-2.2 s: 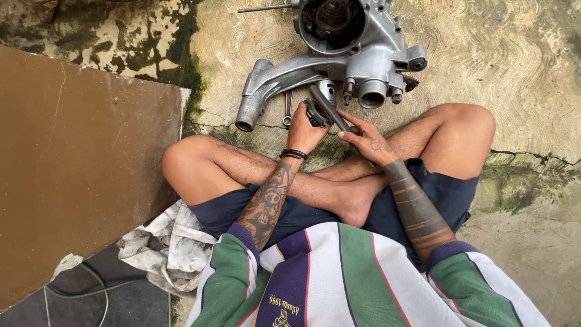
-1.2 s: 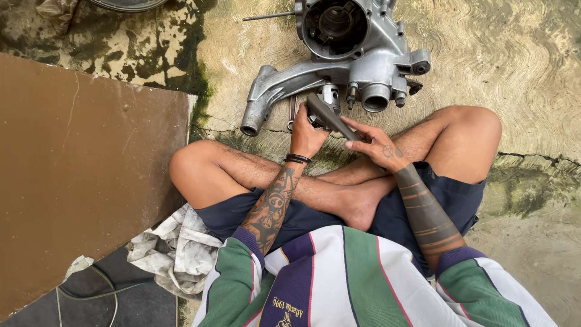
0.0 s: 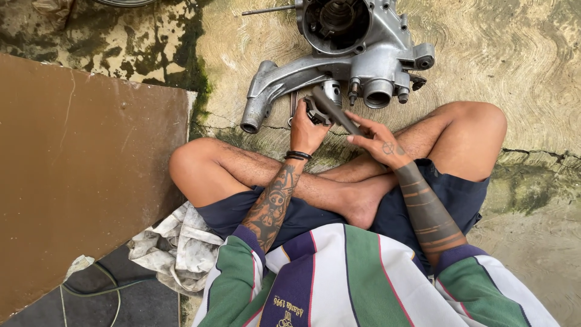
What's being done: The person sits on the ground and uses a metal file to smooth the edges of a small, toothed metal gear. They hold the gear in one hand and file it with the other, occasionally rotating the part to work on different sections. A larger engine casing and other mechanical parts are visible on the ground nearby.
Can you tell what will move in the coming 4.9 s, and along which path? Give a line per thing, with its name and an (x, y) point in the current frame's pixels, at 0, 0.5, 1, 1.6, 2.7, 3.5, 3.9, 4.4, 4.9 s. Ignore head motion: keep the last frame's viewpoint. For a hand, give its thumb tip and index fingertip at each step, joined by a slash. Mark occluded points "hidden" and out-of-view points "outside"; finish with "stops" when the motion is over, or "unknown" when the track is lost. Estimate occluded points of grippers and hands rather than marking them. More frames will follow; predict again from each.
flat metal file: (336, 112) (331, 115) (331, 117) (336, 114) (332, 122) (336, 117) (332, 121) stops

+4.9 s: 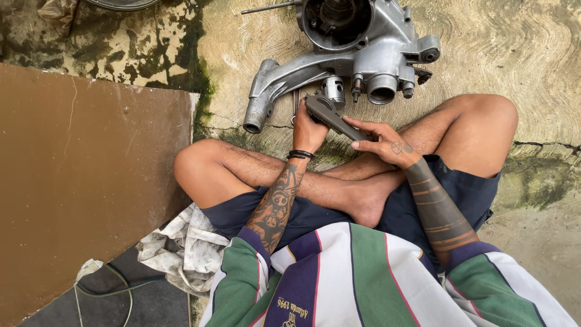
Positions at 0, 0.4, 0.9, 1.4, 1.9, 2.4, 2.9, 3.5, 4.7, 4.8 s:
flat metal file: (334, 121) (343, 110) (347, 104) (346, 103) (347, 101) (348, 98) (350, 97) (344, 106) (345, 110) (341, 117)
small toothed metal gear: (320, 109) (320, 106) (315, 100) (317, 102) (324, 105) (327, 107) (328, 109) (331, 115) (327, 113) (324, 113)
left hand: (331, 118)/(319, 105) (330, 115)/(313, 98) (326, 114)/(306, 93) (325, 114)/(304, 91) (333, 117)/(315, 91) (336, 120)/(319, 93) (338, 121)/(322, 94) (338, 123)/(326, 100) stops
right hand: (347, 141)/(341, 113) (351, 135)/(349, 109) (354, 133)/(354, 105) (357, 131)/(355, 103) (357, 129)/(355, 99) (357, 129)/(356, 97) (358, 129)/(358, 97) (356, 131)/(355, 100) (352, 136)/(350, 107) (351, 140)/(349, 110)

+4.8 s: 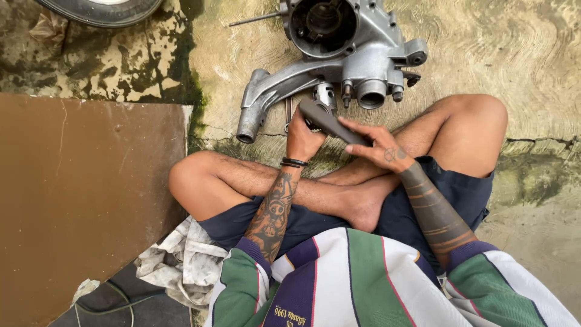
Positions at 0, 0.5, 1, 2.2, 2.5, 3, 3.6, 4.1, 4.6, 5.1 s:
flat metal file: (331, 124) (332, 117) (335, 111) (334, 114) (339, 107) (341, 105) (338, 112) (335, 114) stops
left hand: (328, 125)/(313, 106) (324, 125)/(307, 105) (322, 123)/(303, 100) (320, 124)/(303, 98) (318, 124)/(301, 98) (325, 127)/(311, 101) (329, 130)/(318, 106) stops
right hand: (343, 146)/(339, 117) (345, 140)/(340, 111) (346, 138)/(343, 110) (347, 138)/(343, 111) (349, 135)/(347, 106) (350, 131)/(348, 104) (349, 136)/(346, 107) (349, 138)/(345, 110) (346, 139)/(341, 109) (345, 141)/(341, 111)

